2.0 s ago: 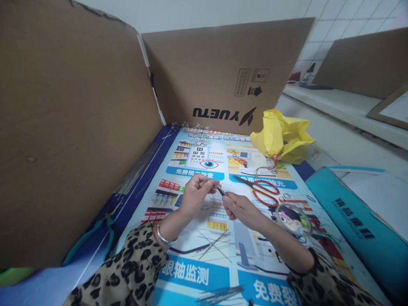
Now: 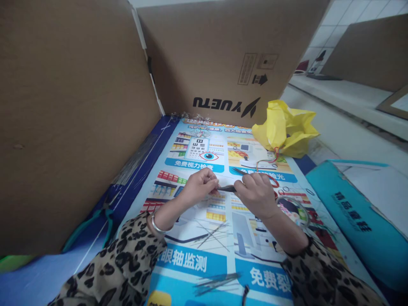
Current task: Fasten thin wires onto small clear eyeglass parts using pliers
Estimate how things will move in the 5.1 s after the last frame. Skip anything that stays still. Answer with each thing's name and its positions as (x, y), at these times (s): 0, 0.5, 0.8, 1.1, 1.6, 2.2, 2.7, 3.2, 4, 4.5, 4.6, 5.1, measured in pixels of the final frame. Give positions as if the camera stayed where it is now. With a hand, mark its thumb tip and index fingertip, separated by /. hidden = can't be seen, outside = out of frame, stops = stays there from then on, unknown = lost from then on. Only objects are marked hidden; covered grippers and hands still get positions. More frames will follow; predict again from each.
small dark needle-nose pliers: (230, 189) (231, 188) (231, 189) (230, 188) (230, 190) (233, 187) (232, 186) (234, 187) (219, 197) (221, 195) (224, 193) (225, 189)
thin wire ring with small clear part: (215, 192) (215, 192) (215, 192) (213, 192) (212, 191) (211, 190) (211, 190) (205, 188) (211, 179) stops
left hand: (220, 181)/(216, 182) (219, 181)/(216, 183) (219, 180)/(215, 182) (218, 178)/(212, 180) (216, 180)/(214, 182) (215, 175)/(218, 179) (215, 173)/(216, 177) (209, 168)/(210, 170) (209, 170)/(210, 172) (211, 172)/(211, 173) (213, 173)/(214, 175) (212, 180)/(215, 182)
right hand: (238, 185)/(240, 189) (236, 186)/(241, 189) (235, 186)/(241, 190) (233, 187)/(237, 189) (226, 192)/(233, 194) (232, 187)/(238, 190) (232, 187)/(237, 189) (226, 186)/(233, 193) (215, 194)/(215, 211) (216, 193)/(219, 210) (218, 191)/(221, 207) (221, 191)/(229, 201)

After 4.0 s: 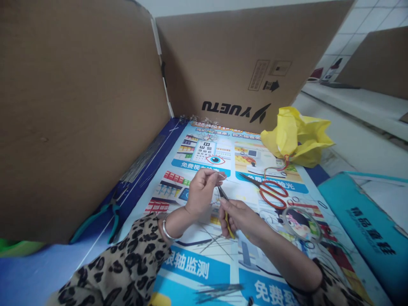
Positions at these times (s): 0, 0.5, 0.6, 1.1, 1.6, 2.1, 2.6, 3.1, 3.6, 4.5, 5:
small dark needle-nose pliers: (225, 201) (227, 200) (230, 198) (232, 194) (232, 194) (232, 194) (232, 193) (231, 194) (234, 194) (234, 189) (231, 189)
thin wire ring with small clear part: (217, 183) (220, 183) (220, 184) (217, 182) (220, 185) (220, 185) (220, 186) (217, 187) (211, 192) stops
left hand: (217, 173)/(217, 175) (218, 175)/(218, 177) (221, 177)/(221, 179) (218, 184)/(221, 186) (221, 184)/(224, 185) (222, 185)/(224, 186) (219, 185)/(221, 188) (216, 184)/(219, 186) (212, 182)/(214, 185) (210, 180)/(210, 176) (212, 181)/(211, 183)
right hand: (221, 198)/(220, 216) (222, 197)/(224, 215) (224, 196)/(227, 212) (227, 195)/(234, 207) (228, 195)/(231, 205) (227, 195)/(230, 205) (229, 195)/(233, 199) (228, 197)/(234, 200) (231, 197)/(241, 198) (231, 192)/(240, 194) (229, 191)/(238, 192)

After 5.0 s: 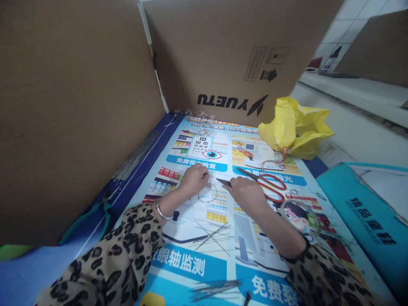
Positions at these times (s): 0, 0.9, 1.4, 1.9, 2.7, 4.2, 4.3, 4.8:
small dark needle-nose pliers: (228, 184) (233, 182) (236, 181) (235, 181) (232, 186) stops
thin wire ring with small clear part: (207, 190) (211, 187) (219, 186) (219, 186) (218, 189) stops
left hand: (208, 176)/(208, 179) (213, 174)/(211, 178) (218, 179)/(218, 182) (220, 184)/(217, 188) stops
right hand: (225, 186)/(235, 187) (229, 184)/(238, 186) (231, 182)/(238, 184) (230, 183)/(238, 184) (236, 187)/(239, 187) stops

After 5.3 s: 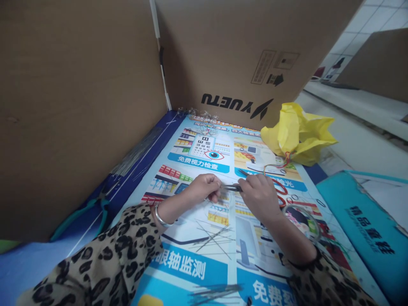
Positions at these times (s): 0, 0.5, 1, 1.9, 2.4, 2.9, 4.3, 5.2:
left hand: (223, 185)/(220, 188) (225, 189)/(222, 191) (223, 190)/(221, 190) (223, 189)/(221, 189) (221, 187)/(221, 188) (222, 188)/(222, 190) (216, 178)/(214, 181) (222, 186)/(218, 189)
right hand: (242, 186)/(242, 185) (240, 189)/(238, 189) (240, 190)/(239, 189) (241, 188)/(237, 185) (241, 188)/(237, 184) (242, 187)/(239, 183) (231, 188)/(233, 192) (235, 186)/(234, 178)

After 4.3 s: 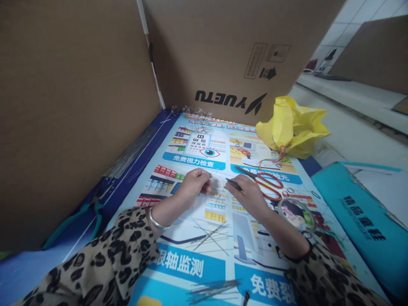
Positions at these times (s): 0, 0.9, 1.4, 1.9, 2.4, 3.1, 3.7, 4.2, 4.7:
small dark needle-nose pliers: (236, 185) (239, 181) (241, 185) (241, 185) (241, 181) (242, 178) (240, 181) (242, 179) (238, 182)
thin wire ring with small clear part: (217, 185) (222, 191) (219, 187) (218, 188) (222, 194) (222, 192) (223, 191) (224, 190) (224, 200)
left hand: (211, 176)/(210, 178) (218, 184)/(213, 187) (213, 176)/(210, 180) (213, 177)/(211, 181) (219, 184)/(216, 187) (218, 182)/(214, 186) (219, 183)/(216, 187) (221, 185)/(222, 180) (226, 194)/(218, 192)
right hand: (226, 185)/(229, 189) (231, 183)/(230, 175) (229, 187)/(229, 181) (228, 186)/(229, 180) (229, 185)/(230, 179) (231, 183)/(232, 186) (230, 185)/(229, 187) (230, 185)/(230, 187) (226, 188)/(227, 189)

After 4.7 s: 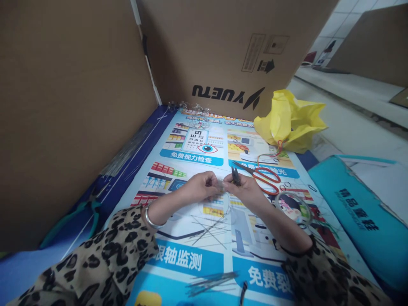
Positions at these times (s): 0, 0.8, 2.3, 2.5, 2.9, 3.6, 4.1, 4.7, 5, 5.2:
small dark needle-nose pliers: (236, 178) (235, 179) (225, 188) (225, 189) (225, 187) (225, 186) (228, 185) (225, 186) stops
thin wire ring with small clear part: (222, 196) (218, 193) (212, 192) (212, 193) (212, 192) stops
left hand: (223, 189)/(216, 187) (221, 185)/(217, 189) (215, 187)/(214, 191) (214, 189)/(214, 191) (215, 186)/(213, 189) (214, 186)/(213, 187) (215, 184)/(212, 187) (213, 182)/(210, 186) stops
right hand: (224, 184)/(225, 185) (228, 180)/(229, 184) (230, 187)/(232, 188) (230, 189)/(232, 190) (231, 188)/(233, 188) (232, 187)/(233, 188) (229, 186)/(232, 189) (231, 187)/(233, 188) stops

